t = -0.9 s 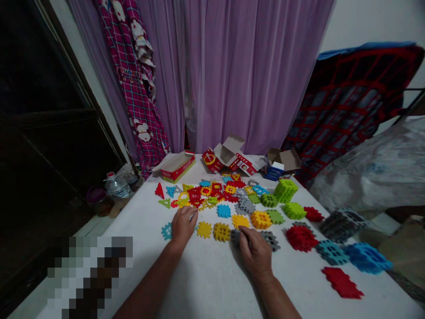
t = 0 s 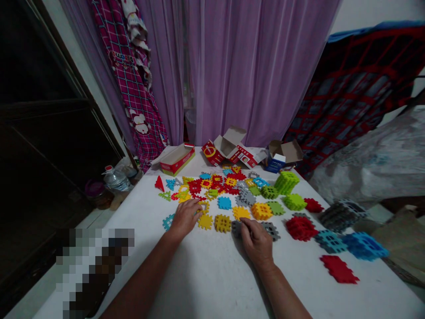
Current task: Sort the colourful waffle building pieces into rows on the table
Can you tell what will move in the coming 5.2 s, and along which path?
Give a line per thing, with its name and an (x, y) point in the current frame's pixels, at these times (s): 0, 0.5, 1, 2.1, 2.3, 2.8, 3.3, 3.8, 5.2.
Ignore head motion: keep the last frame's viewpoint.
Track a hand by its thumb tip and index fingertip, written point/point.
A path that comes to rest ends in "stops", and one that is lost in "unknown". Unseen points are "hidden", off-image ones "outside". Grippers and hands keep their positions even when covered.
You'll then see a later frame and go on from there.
yellow square frame waffle piece: (203, 207) (213, 210) (222, 220) (192, 215) (192, 214) (222, 221) stops
left hand: (201, 213)/(203, 211) (209, 217)/(211, 215) (219, 228)/(221, 226) (189, 222)/(191, 219) (188, 220)/(191, 218) (220, 229)/(222, 229) (220, 229)/(222, 228) (219, 229)/(222, 224) (181, 209)/(185, 210)
right hand: (243, 224)/(238, 220) (245, 224)/(239, 220) (246, 223)/(240, 220) (245, 224)/(240, 221) (245, 224)/(241, 221) (246, 224)/(239, 221) (246, 224)/(239, 221) (246, 224)/(240, 221) (206, 187)/(207, 186)

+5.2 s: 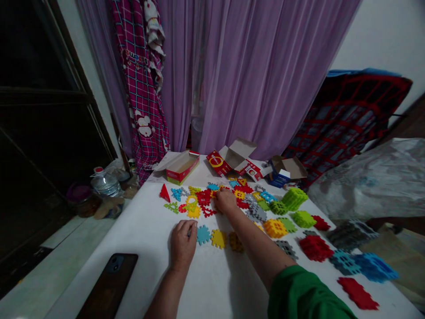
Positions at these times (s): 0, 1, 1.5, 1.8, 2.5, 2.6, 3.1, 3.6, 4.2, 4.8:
yellow open-centre waffle piece: (215, 194) (232, 237) (234, 243) (230, 248) (228, 257) (229, 254) (279, 226) stops
left hand: (193, 224)/(197, 225) (231, 245)/(226, 241) (229, 244)/(224, 236) (227, 243)/(225, 234) (229, 244)/(229, 240) (227, 243)/(227, 236) (221, 239)/(220, 231) (222, 240)/(220, 232) (223, 240)/(220, 232) (220, 238)/(217, 233)
right hand: (216, 198)/(216, 198) (240, 239)/(237, 237) (239, 253)/(238, 245) (245, 252)/(241, 239) (237, 269)/(236, 257) (239, 265)/(239, 254) (284, 232)/(291, 235) (278, 231)/(286, 235) (280, 231)/(287, 235) (275, 222)/(271, 225)

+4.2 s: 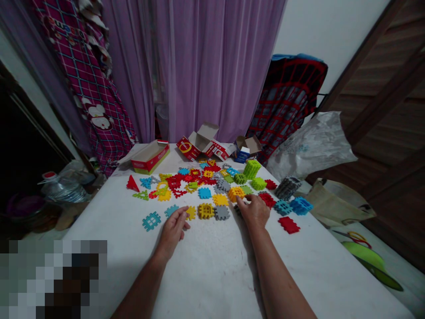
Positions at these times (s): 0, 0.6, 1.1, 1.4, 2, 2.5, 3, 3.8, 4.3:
yellow cut-out waffle piece: (162, 186) (162, 186) (162, 186) (163, 190) (161, 187) (160, 185) (210, 195) (209, 200) (207, 198)
left hand: (187, 212)/(188, 208) (184, 211)/(185, 209) (159, 196)/(160, 190) (166, 197)/(163, 190) (162, 189)/(161, 191) (161, 192)/(163, 190) (202, 205)/(209, 202) (207, 202)/(204, 204) (202, 199)/(199, 204)
right hand: (239, 197)/(245, 199) (231, 188)/(229, 192) (234, 192)/(232, 195) (233, 193)/(231, 196) (235, 192)/(233, 195) (235, 192)/(232, 195) (216, 197)/(214, 196) (215, 197)/(212, 193) (215, 198)/(213, 197)

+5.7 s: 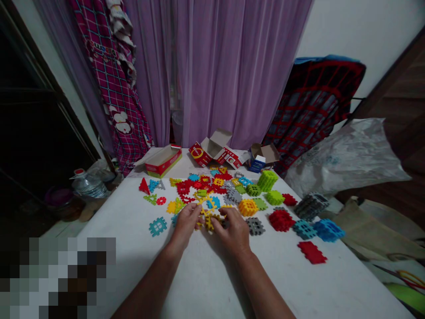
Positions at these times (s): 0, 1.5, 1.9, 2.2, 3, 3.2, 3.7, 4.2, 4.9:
yellow cut-out waffle piece: (211, 222) (251, 202) (250, 204) stops
yellow toothed waffle tile: (201, 203) (179, 201) (179, 200) (179, 200) (180, 201) (179, 201) (175, 201) (178, 199) (178, 191)
left hand: (205, 204)/(201, 209) (186, 202)/(186, 202) (183, 203)/(183, 200) (183, 203)/(183, 200) (183, 204)/(183, 200) (183, 204)/(183, 200) (183, 204)/(184, 201) (186, 199)/(190, 195) (174, 198)/(179, 193)
right hand: (214, 217)/(217, 213) (253, 209)/(260, 211) (251, 211)/(257, 212) (250, 211)/(257, 213) (258, 214)/(253, 214) (256, 213)/(251, 213) (251, 213)/(245, 213) (253, 197)/(248, 193) (267, 189)/(260, 186)

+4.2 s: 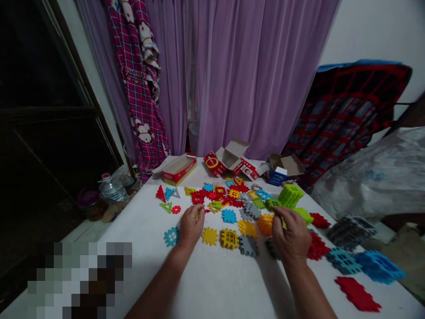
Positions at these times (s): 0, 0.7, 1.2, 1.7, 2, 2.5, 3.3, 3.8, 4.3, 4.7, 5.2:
yellow toothed waffle tile: (198, 212) (191, 204) (187, 217) stops
red four-hole waffle piece: hidden (197, 206) (197, 206) (194, 203) (196, 203) (212, 213) (215, 216) stops
left hand: (201, 210)/(205, 206) (188, 207)/(194, 202) (190, 209)/(190, 206) (189, 208)/(189, 199) (191, 205)/(193, 203) (207, 212)/(205, 214) (213, 218)/(209, 211) (208, 219)/(209, 210) (212, 224)/(212, 212) (217, 209)/(218, 200) (206, 197)/(207, 192)
right hand: (276, 214)/(269, 209) (292, 206)/(284, 202) (294, 206)/(285, 201) (296, 206)/(287, 201) (294, 205)/(285, 201) (254, 210)/(248, 205) (232, 219)/(229, 218) (265, 207)/(261, 209) (269, 207)/(266, 209) (272, 207)/(268, 209) (273, 208)/(269, 209)

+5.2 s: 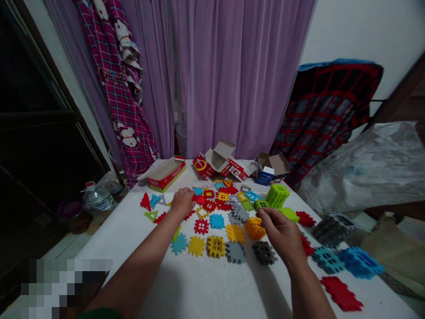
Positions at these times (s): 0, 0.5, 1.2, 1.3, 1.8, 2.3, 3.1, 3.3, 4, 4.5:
red square waffle piece: (198, 200) (205, 197) (200, 232) (200, 233) (198, 225) stops
left hand: (194, 202)/(196, 197) (207, 198)/(208, 201) (199, 222)/(199, 225) (198, 223)/(199, 226) (193, 224)/(193, 216) (196, 223)/(198, 218) (199, 233)/(203, 218) (199, 232)/(202, 218) (199, 233)/(202, 219) (183, 211)/(185, 211)
right hand: (258, 212)/(256, 212) (260, 210)/(256, 213) (204, 247)/(207, 228) (205, 246)/(207, 228) (224, 236)/(221, 224) (249, 247)/(243, 240) (249, 248)/(243, 241) (249, 248)/(243, 241) (258, 213)/(253, 208) (268, 210)/(262, 205)

